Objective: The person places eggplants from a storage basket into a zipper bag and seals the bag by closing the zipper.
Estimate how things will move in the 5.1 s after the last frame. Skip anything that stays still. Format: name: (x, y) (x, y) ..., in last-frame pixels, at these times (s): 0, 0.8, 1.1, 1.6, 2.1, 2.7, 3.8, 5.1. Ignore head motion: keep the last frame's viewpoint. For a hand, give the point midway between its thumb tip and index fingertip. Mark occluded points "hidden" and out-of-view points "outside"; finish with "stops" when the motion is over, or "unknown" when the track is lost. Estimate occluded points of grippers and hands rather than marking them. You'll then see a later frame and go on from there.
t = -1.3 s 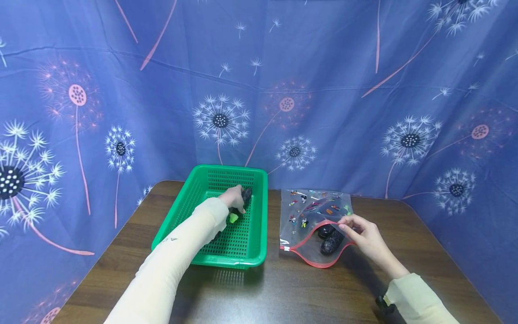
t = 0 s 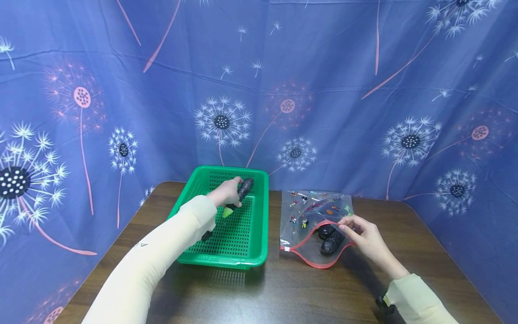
dark purple eggplant with green stem: (240, 193) (238, 194) (239, 194) (242, 195) (247, 196) (261, 202) (293, 227) (319, 241)
left hand: (247, 193) (245, 192) (247, 192) (249, 192) (256, 194) (271, 200) (304, 228) (325, 253)

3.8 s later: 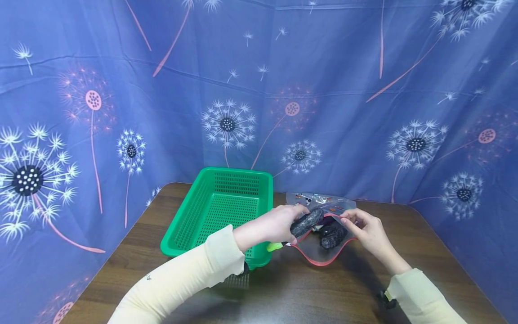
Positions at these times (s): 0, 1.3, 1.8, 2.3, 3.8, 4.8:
dark purple eggplant with green stem: (298, 228) (324, 243) (328, 243) stops
left hand: (309, 229) (330, 255) (334, 254) (339, 251) (345, 250) (331, 268)

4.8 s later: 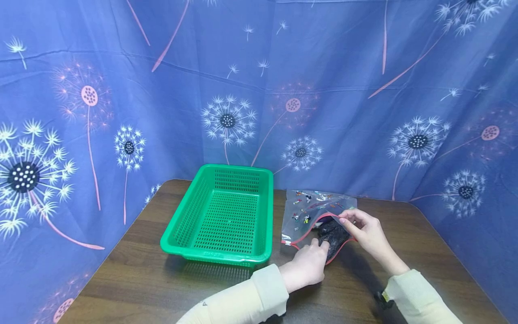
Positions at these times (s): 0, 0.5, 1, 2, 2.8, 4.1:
dark purple eggplant with green stem: (329, 242) (330, 242) (331, 242) (330, 236) (331, 230) (330, 224)
left hand: (330, 265) (331, 265) (331, 263) (336, 257) (343, 251) (346, 239)

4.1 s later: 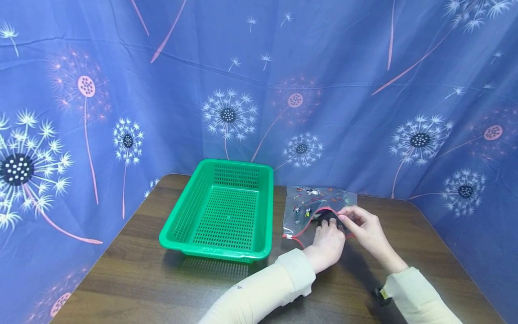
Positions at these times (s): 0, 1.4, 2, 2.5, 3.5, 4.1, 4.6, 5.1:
dark purple eggplant with green stem: (331, 222) (341, 230) (341, 230) (341, 230) (341, 230) hidden hidden hidden
clear printed zipper bag with red seal: (321, 215) (321, 219) (324, 220) (329, 222) (331, 223) stops
left hand: (346, 237) (324, 242) (302, 239) (303, 234) (299, 222) (302, 217) (302, 217) (298, 219)
right hand: (347, 218) (354, 218) (361, 217) (372, 219) (373, 235) (320, 222) (304, 220) (306, 221)

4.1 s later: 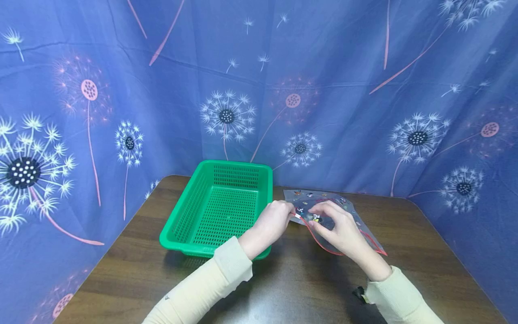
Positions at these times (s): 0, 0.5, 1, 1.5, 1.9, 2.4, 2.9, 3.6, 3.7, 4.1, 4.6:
clear printed zipper bag with red seal: (330, 221) (332, 220) (331, 220) (329, 219) (327, 218) (327, 218) (326, 219) (325, 216) (325, 216) (322, 215) (320, 214)
right hand: (316, 220) (301, 218) (304, 219) (312, 220) (319, 224) (318, 224) (317, 225) (336, 234) (338, 234) (344, 236) (350, 237)

